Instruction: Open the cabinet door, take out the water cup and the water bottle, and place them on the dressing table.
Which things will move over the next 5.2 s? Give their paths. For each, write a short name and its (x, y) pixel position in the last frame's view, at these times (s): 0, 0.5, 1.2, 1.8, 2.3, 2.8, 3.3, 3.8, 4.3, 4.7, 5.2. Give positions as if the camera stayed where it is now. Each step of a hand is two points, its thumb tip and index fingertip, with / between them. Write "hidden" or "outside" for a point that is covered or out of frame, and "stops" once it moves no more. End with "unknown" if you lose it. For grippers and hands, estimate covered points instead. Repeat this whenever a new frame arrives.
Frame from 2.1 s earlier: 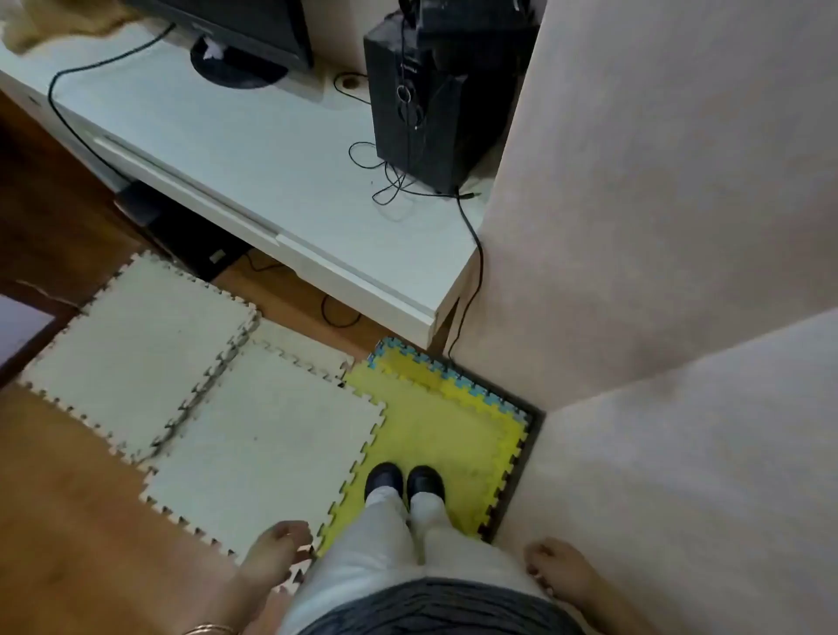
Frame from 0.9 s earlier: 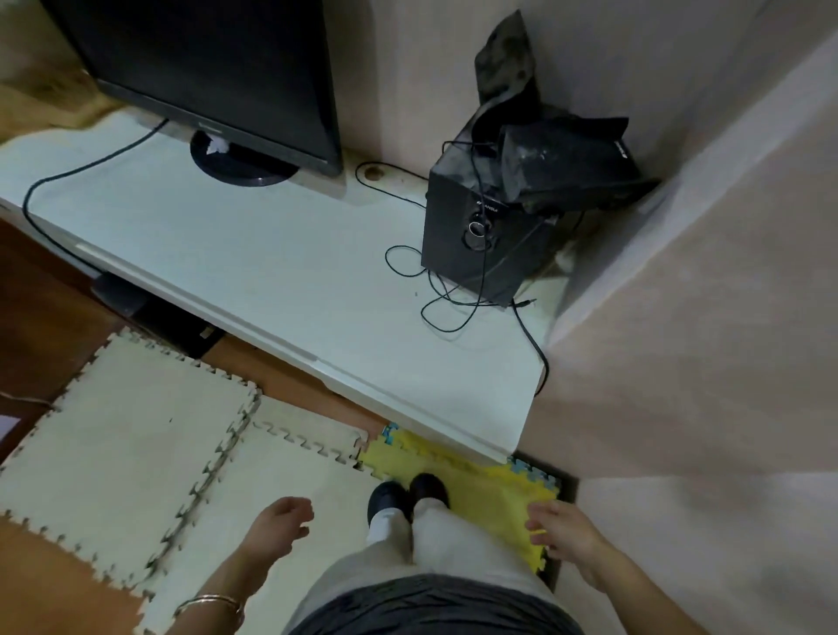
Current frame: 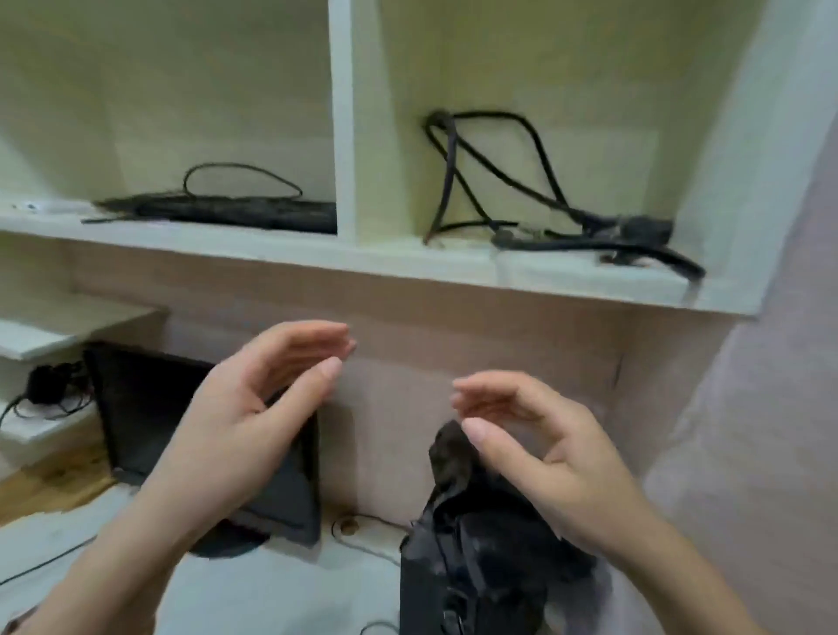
left hand: (353, 364)/(353, 340) outside outside outside unknown
right hand: (465, 426)/(445, 394) outside outside unknown

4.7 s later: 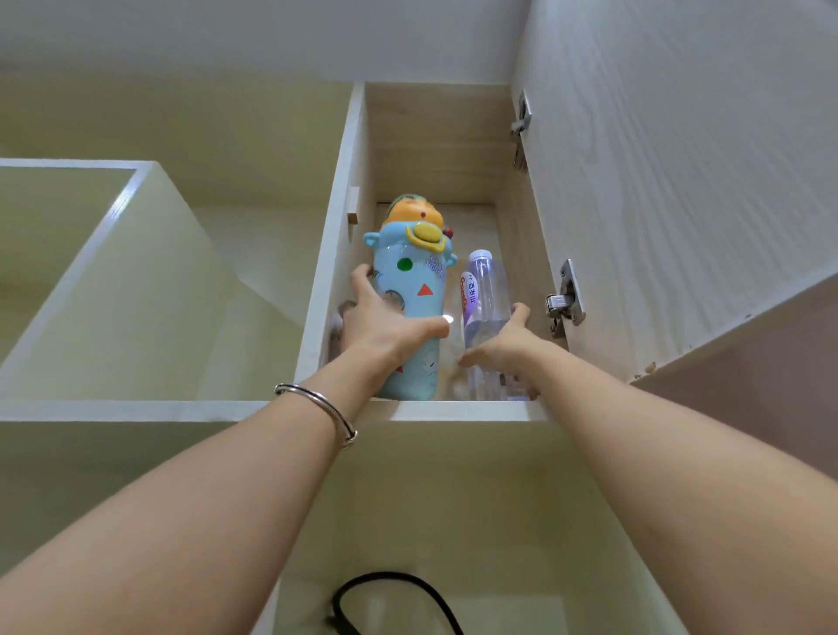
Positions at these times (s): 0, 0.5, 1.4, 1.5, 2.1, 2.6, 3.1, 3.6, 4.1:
blue cartoon water cup: (410, 296) (327, 122) hidden hidden hidden hidden hidden hidden hidden
clear plastic water bottle: (486, 321) (477, 233) hidden hidden hidden hidden hidden hidden hidden
left hand: (449, 321)/(375, 268) (411, 208)/(340, 169) unknown
right hand: (460, 357)/(517, 309) (423, 230)/(451, 228) unknown

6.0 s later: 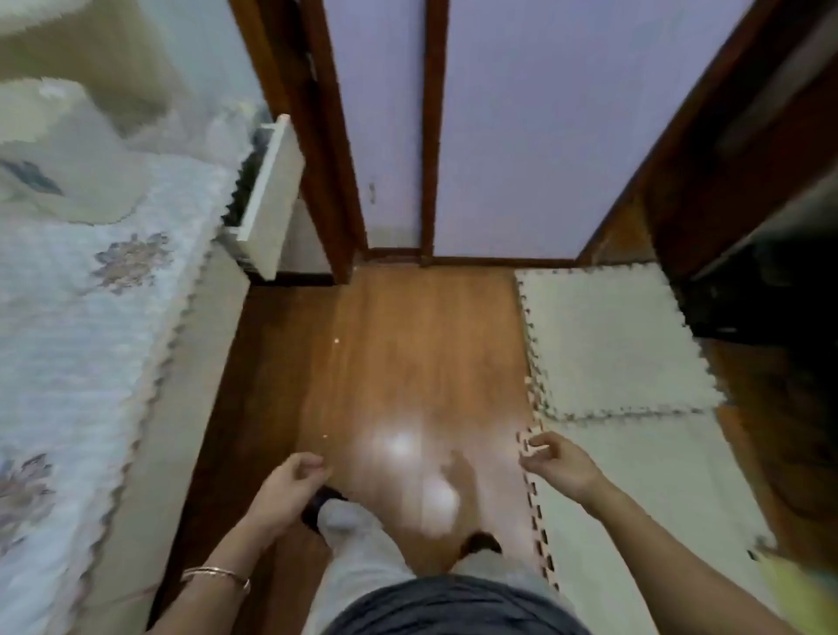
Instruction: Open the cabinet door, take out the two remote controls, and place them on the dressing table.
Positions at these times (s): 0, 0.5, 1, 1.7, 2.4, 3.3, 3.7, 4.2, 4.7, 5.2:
right hand: (524, 463)/(530, 451) outside outside outside outside outside outside unknown

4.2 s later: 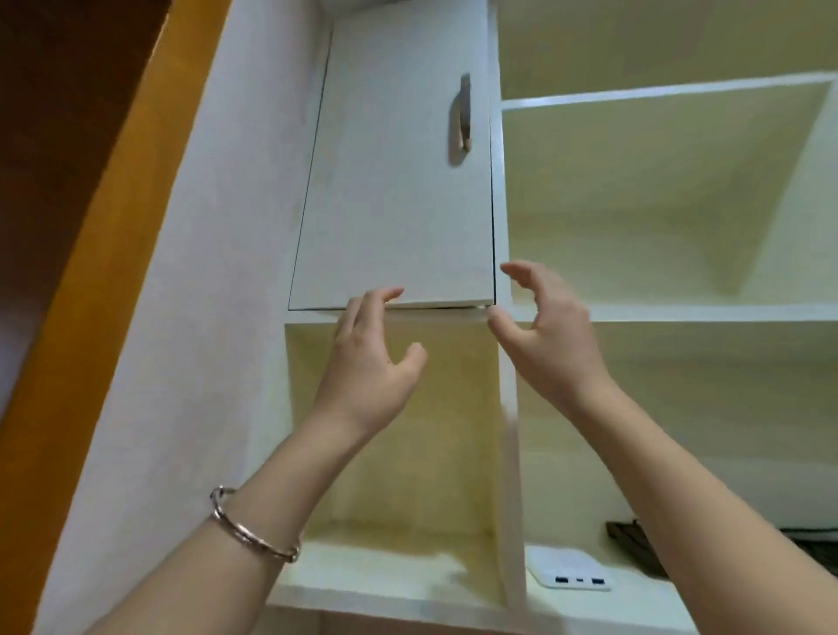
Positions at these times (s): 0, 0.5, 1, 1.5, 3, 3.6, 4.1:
white cabinet door with metal handle: (397, 157) (387, 163) (334, 65) (241, 71) (238, 125) stops
wide black remote control: hidden hidden (337, 298) (337, 298) (344, 300) (348, 244) (345, 225)
slim black remote with colored buttons: hidden hidden (370, 302) (370, 302) (429, 301) (424, 301) (412, 286)
left hand: (415, 338)/(404, 283) (426, 304)/(420, 227) (352, 193)/(350, 106) (205, 171)/(150, 101) (376, 290)/(349, 301) (361, 239)/(342, 255) (365, 230)/(342, 243)
right hand: (493, 304)/(498, 259) (473, 236)/(475, 198) (381, 133)/(356, 87) (216, 230)/(219, 183) (382, 299)/(399, 307) (407, 301)/(413, 307) (379, 256)/(397, 266)

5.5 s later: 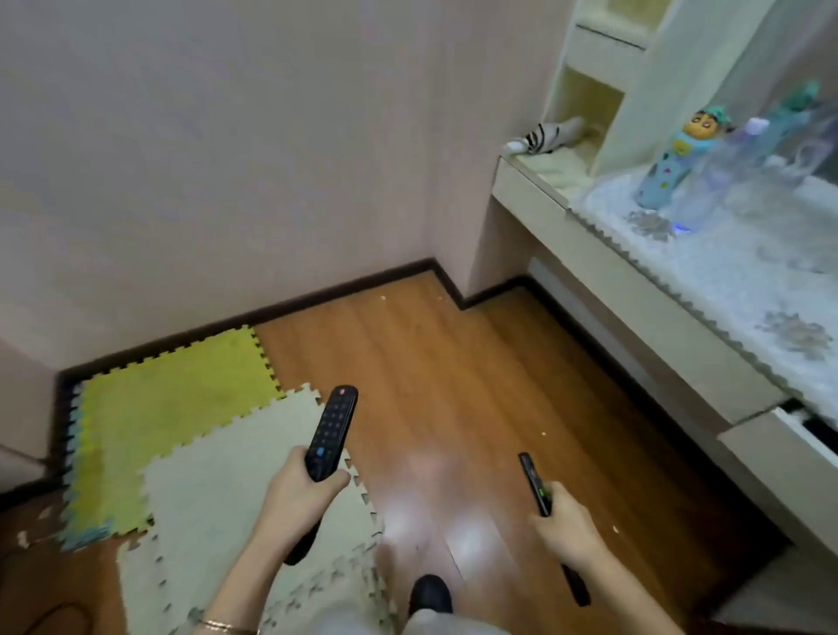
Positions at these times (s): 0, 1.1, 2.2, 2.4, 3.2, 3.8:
wide black remote control: (321, 471) (508, 233) (707, 237) (721, 241) (722, 234) (725, 226)
slim black remote with colored buttons: (554, 528) (638, 308) (746, 260) (760, 261) (751, 250) (754, 246)
left hand: (344, 473)/(326, 465) (521, 235)/(510, 232) (719, 244)/(706, 241) (731, 249)/(715, 241) (719, 250)/(713, 233) (731, 266)/(742, 276)
right hand: (527, 515)/(532, 501) (623, 296)/(640, 303) (731, 261)/(747, 273) (744, 261)/(763, 273) (737, 253)/(754, 264) (755, 323)/(763, 337)

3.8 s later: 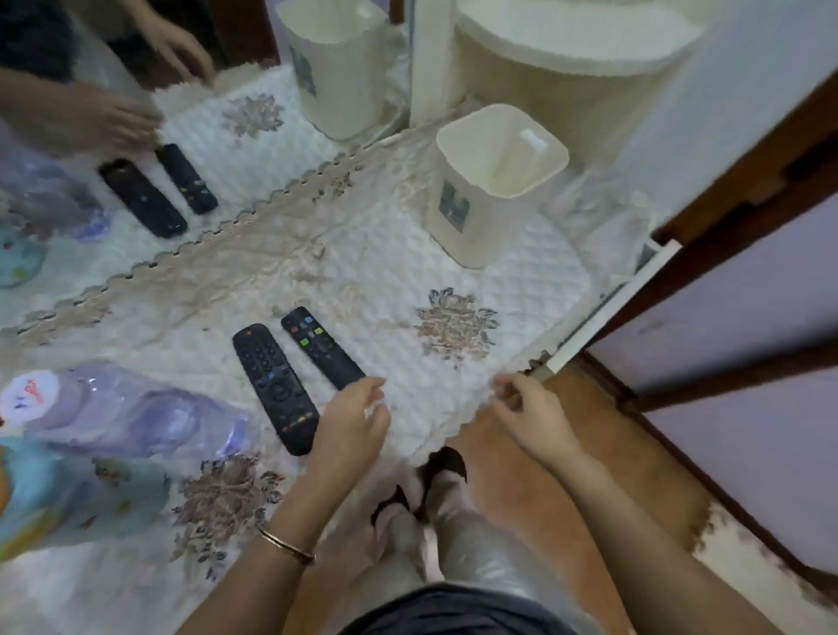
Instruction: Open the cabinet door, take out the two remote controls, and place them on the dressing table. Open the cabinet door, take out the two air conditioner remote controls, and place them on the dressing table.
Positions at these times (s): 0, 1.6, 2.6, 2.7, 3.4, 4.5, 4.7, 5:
left hand: (381, 401)/(383, 377) outside outside unknown
right hand: (492, 396)/(493, 380) outside outside outside unknown

